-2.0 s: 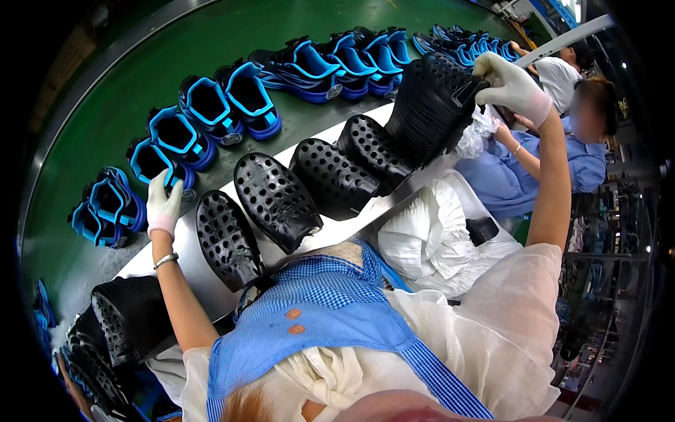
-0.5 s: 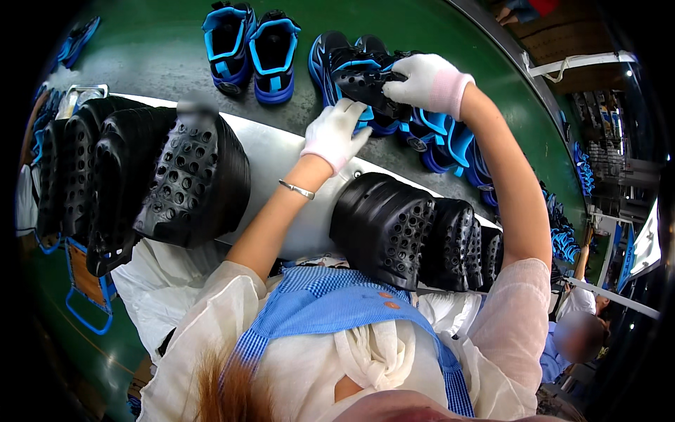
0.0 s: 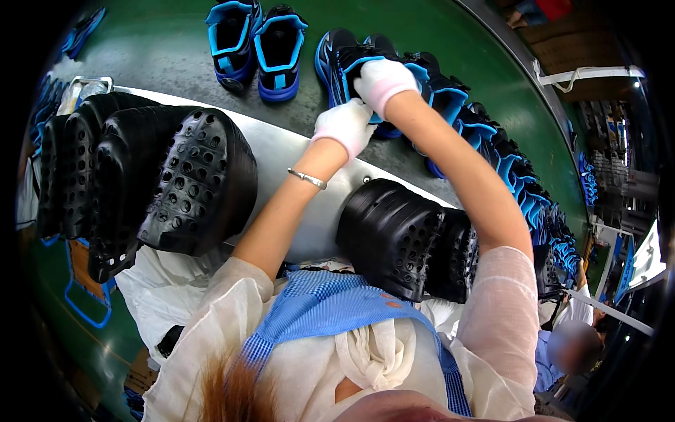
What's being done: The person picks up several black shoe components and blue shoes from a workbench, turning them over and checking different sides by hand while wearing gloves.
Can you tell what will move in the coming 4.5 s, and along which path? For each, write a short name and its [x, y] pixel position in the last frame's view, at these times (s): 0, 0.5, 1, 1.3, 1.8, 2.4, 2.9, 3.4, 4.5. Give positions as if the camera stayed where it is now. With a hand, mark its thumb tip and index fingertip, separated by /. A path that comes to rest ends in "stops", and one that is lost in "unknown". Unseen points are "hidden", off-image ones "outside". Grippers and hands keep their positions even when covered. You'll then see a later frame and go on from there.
black perforated shoe insert: hidden hidden hidden [554, 284] [535, 260] [534, 264] [575, 256] [375, 110] [345, 60]
black and blue sneaker: [342, 70] [334, 73] [337, 70] [324, 64] [311, 56] [306, 57] [302, 53] stops
black and blue sneaker: [382, 51] [382, 51] [382, 51] [382, 51] [382, 51] [382, 51] [382, 51] [382, 51] [345, 58]
left hand: [373, 125]/[365, 116] [366, 126]/[356, 120] [346, 106]/[334, 97] [331, 94]/[310, 89] [310, 80]/[300, 54] [306, 80]/[296, 56] [372, 87]/[357, 60] [386, 113]/[399, 107] [362, 103]/[354, 97]
right hand: [359, 82]/[371, 85] [348, 84]/[345, 78] [423, 137]/[422, 128] [585, 288]/[589, 280] [530, 285]/[542, 273] [535, 290]/[543, 286] [568, 282]/[587, 272] [411, 162]/[424, 139] [346, 60]/[363, 64]

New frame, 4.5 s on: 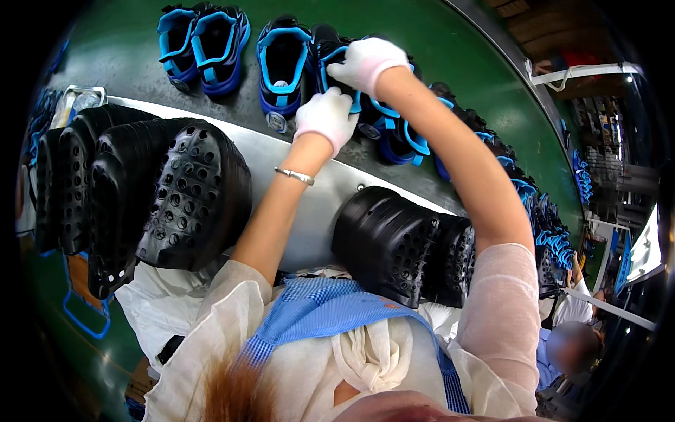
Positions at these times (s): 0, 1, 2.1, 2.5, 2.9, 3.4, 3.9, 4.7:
black perforated shoe insert: hidden hidden [538, 270] [548, 273] [545, 223] [357, 133] [367, 92] hidden
black and blue sneaker: [335, 65] [316, 62] [277, 59] stops
black and blue sneaker: [388, 121] [388, 121] [363, 87] [350, 82] [349, 72] [349, 72] [336, 61] [331, 64]
left hand: [354, 111]/[346, 105] [332, 98]/[319, 87] [343, 112]/[343, 88] [339, 110]/[339, 88] [381, 103]/[368, 77] [337, 86]/[351, 85] [353, 109]/[344, 96] [356, 117]/[339, 114]
right hand: [337, 68]/[354, 72] [474, 137]/[478, 122] [542, 286]/[551, 273] [554, 292]/[561, 285] [552, 254]/[565, 238] [384, 165]/[393, 136] [384, 101]/[409, 98] [341, 77]/[338, 66]

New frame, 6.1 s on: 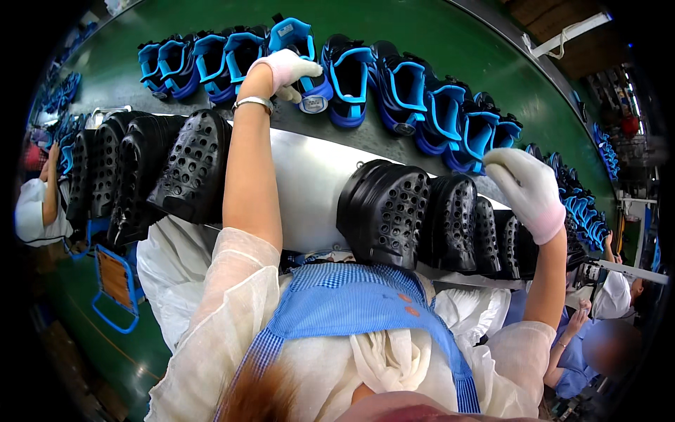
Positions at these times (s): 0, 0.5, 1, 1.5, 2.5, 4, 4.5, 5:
black perforated shoe insert: hidden hidden hidden hidden [256, 34] [613, 235] [569, 243] [564, 237]
black and blue sneaker: [297, 61] [295, 65] [303, 67] [302, 59] [296, 63] [320, 58] [343, 69] [336, 64]
left hand: [323, 73]/[304, 79] [316, 94]/[300, 94] [337, 101]/[331, 100] [337, 103]/[325, 92] [336, 105]/[316, 86] [335, 95]/[325, 83] [349, 100]/[342, 81] [338, 97]/[331, 78]
right hand: [493, 168]/[491, 162] [407, 128]/[409, 125] [337, 85]/[341, 80] [324, 61]/[332, 61] [277, 22]/[279, 17] [609, 270]/[615, 260] [577, 265]/[583, 251] [577, 256]/[579, 248]

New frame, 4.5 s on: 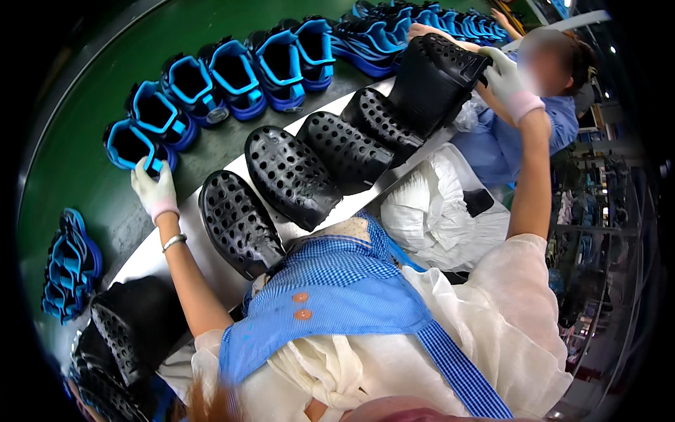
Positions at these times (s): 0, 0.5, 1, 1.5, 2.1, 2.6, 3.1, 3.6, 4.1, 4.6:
black perforated shoe insert: [454, 59] [444, 59] [435, 56] stops
black perforated shoe insert: [241, 222] [241, 222] [241, 222] [231, 232] [142, 241] [144, 228] [125, 179] hidden hidden hidden
black and blue sneaker: [137, 148] [129, 152] [122, 167] [106, 179] stops
left hand: [163, 162]/[146, 156] [154, 171]/[137, 164] [149, 181]/[127, 171] [140, 197]/[119, 191] [94, 239]/[120, 190] [103, 231]/[111, 205] [112, 199]/[113, 193] [145, 181]/[125, 180] [144, 183]/[125, 182] [134, 178]/[134, 190]
right hand: [483, 71]/[475, 54] [473, 64]/[468, 55] [351, 135]/[343, 115] [288, 270]/[252, 243] [177, 260]/[148, 241] [141, 238]/[148, 199] [119, 185]/[130, 157] [111, 170]/[123, 157] [123, 163]/[121, 162] [124, 132]/[136, 117]

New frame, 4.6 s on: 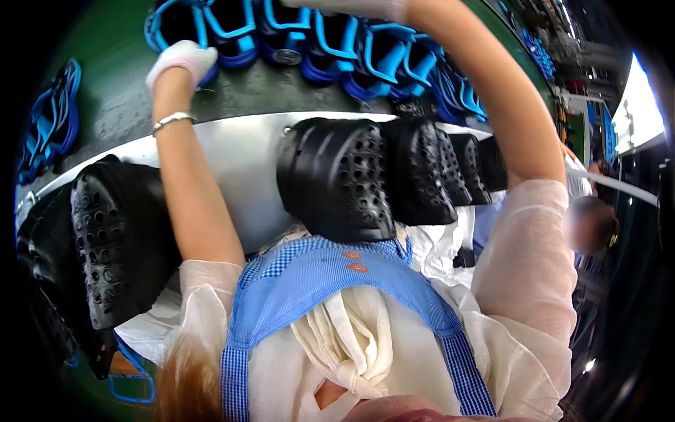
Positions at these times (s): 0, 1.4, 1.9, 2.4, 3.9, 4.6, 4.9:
black perforated shoe insert: hidden [408, 64] [424, 61] [446, 108] [419, 173] stops
black and blue sneaker: [179, 32] [127, 54] stops
black and blue sneaker: [232, 30] [232, 30] [232, 30] [232, 30] [232, 30] [173, 18] [238, 19]
black and blue sneaker: [285, 30] [285, 30] [285, 30] [285, 30] [285, 30] [227, 9] [303, 17]
black and blue sneaker: [332, 44] [332, 44] [332, 44] [332, 44] [332, 44] [275, 27] [353, 42]
black and blue sneaker: [380, 58] [380, 58] [380, 58] [380, 58] [380, 58] [325, 39] [399, 52]
left hand: [209, 51]/[195, 63] [263, 49]/[259, 31] [311, 62]/[312, 42] [489, 86]/[492, 77] [259, 35]/[247, 16] [248, 33]/[222, 33] [319, 52]/[299, 45]
right hand: outside [419, 75]/[424, 70] [448, 66]/[449, 68] [516, 134]/[491, 110] [545, 138]/[552, 118] [307, 59]/[302, 45] [389, 69]/[376, 52]

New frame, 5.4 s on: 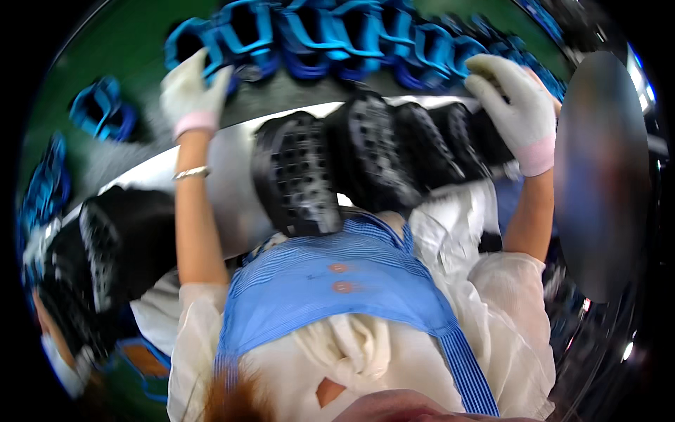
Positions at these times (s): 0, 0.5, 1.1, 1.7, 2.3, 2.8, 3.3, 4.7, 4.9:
black perforated shoe insert: [378, 148] [378, 148] [378, 148] [399, 146] [186, 96] [186, 75] [175, 50] hidden hidden
black and blue sneaker: [196, 51] [185, 58] [181, 61] [179, 63] [160, 59] [160, 59] [157, 68] [144, 83] [146, 80]
left hand: [225, 68]/[208, 52] [206, 79]/[187, 65] [206, 84]/[183, 66] [194, 85]/[169, 75] [169, 95]/[183, 84] [164, 76]/[184, 65] [198, 82]/[185, 77] [169, 103]/[154, 101] [165, 102]/[153, 99]
right hand: [475, 81]/[476, 66] [482, 185]/[482, 164] [453, 192]/[459, 157] [433, 215]/[444, 158] [216, 118]/[223, 77] [185, 83]/[216, 63] [165, 61]/[191, 42] [216, 75]/[219, 61] [285, 88]/[278, 71]

